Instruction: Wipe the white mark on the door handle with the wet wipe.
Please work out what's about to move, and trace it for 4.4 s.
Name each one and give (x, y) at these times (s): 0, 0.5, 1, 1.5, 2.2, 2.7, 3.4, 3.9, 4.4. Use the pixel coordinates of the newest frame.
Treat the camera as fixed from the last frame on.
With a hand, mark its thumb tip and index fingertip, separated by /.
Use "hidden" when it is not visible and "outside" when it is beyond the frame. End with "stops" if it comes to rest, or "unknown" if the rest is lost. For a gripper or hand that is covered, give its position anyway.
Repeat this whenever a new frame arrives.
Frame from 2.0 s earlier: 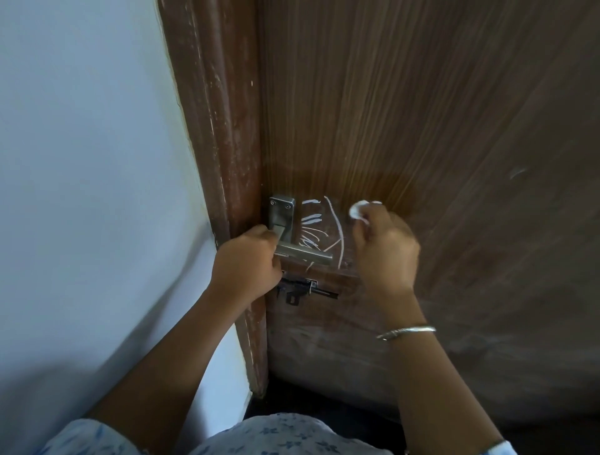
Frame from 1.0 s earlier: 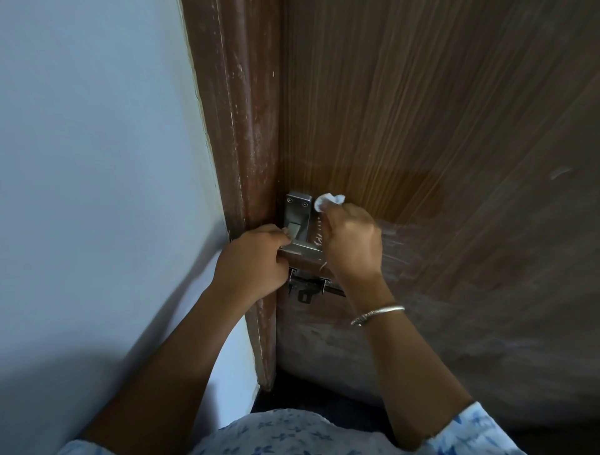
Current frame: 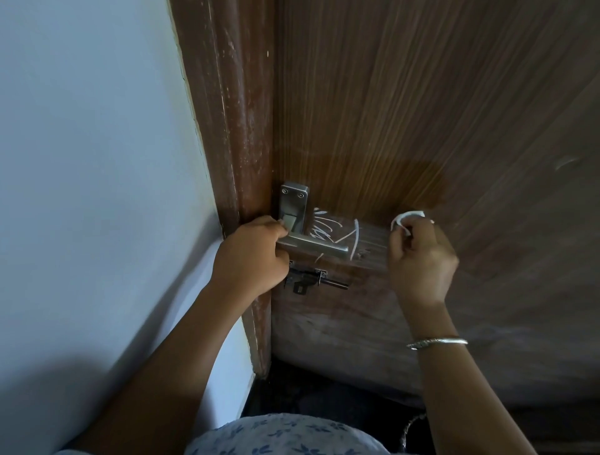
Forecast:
white wet wipe: (406, 219) (372, 215) (319, 200) (310, 211) (372, 228) (309, 219) (397, 242) (330, 228) (321, 227)
right hand: (407, 228)/(404, 229) (371, 221)/(365, 226) (318, 214)/(314, 214) (313, 214)/(307, 217) (374, 229)/(367, 232) (316, 228)/(312, 239) (412, 242)/(396, 234) (336, 232)/(326, 234) (326, 229)/(321, 239)

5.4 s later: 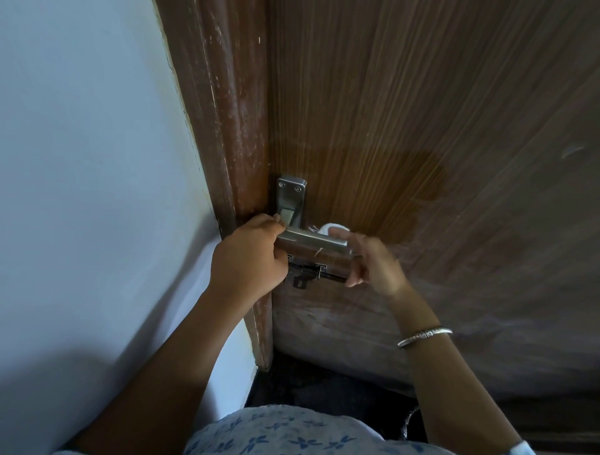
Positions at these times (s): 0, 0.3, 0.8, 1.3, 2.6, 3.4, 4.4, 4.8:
white wet wipe: (331, 228) (310, 224) (381, 249) (336, 234) hidden (355, 254) (372, 264) (297, 251)
left hand: (282, 247)/(283, 221) (283, 246)/(282, 221) (279, 243)/(281, 224) (281, 248)/(281, 223) (274, 254)/(281, 227) (277, 250)/(280, 226) (276, 252)/(281, 226) (273, 257)/(281, 225)
right hand: (358, 232)/(328, 232) (356, 218)/(306, 229) (389, 256)/(387, 249) (330, 250)/(329, 238) (305, 256)/(300, 264) (356, 265)/(356, 254) (377, 278)/(376, 264) (306, 271)/(293, 249)

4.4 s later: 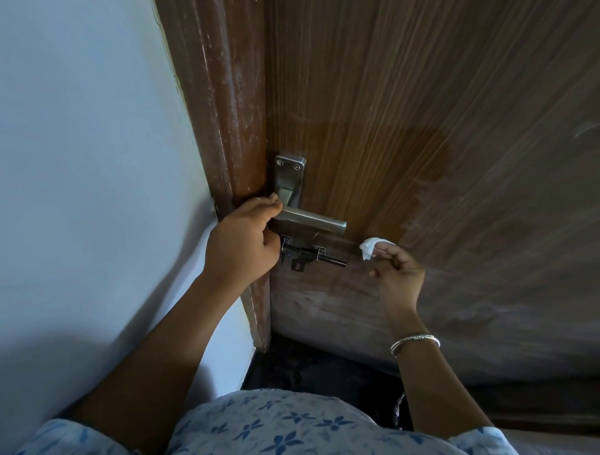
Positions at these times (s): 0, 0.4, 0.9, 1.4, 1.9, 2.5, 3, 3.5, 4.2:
white wet wipe: (371, 247) (295, 232) (382, 257) (418, 197) (365, 263) (323, 247) (288, 234) (287, 219) (360, 198)
left hand: (273, 232)/(279, 206) (270, 236)/(279, 204) (276, 235)/(280, 207) (275, 237)/(280, 206) (270, 237)/(279, 206) (260, 226)/(277, 197) (255, 227)/(278, 197) (261, 228)/(278, 194) (284, 231)/(285, 198)
right hand: (376, 261)/(375, 247) (304, 253)/(291, 230) (388, 276)/(382, 257) (428, 221)/(425, 194) (372, 283)/(365, 263) (269, 241)/(262, 227) (289, 260)/(283, 229) (270, 243)/(267, 215) (354, 212)/(359, 193)

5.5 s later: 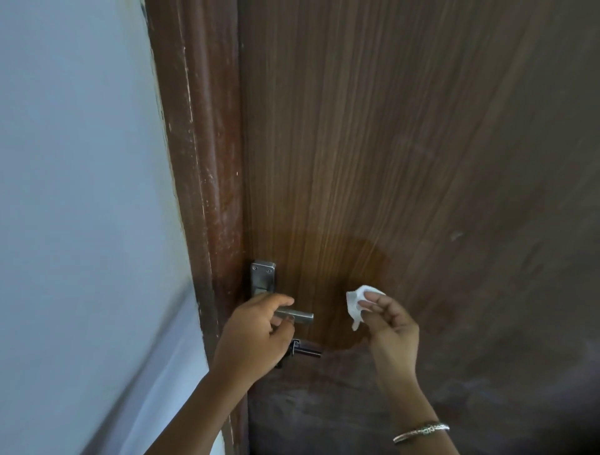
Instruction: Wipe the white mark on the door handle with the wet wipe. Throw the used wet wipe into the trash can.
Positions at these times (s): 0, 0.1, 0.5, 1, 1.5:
white wet wipe: (358, 302) (349, 295) (352, 315) (420, 430) outside
left hand: (292, 316)/(298, 295) (310, 316)/(310, 286) (346, 321)/(345, 288) (401, 415)/(418, 415) outside
right hand: (361, 308)/(361, 298) (357, 302)/(356, 295) (370, 303)/(360, 320) (423, 432)/(426, 426) outside

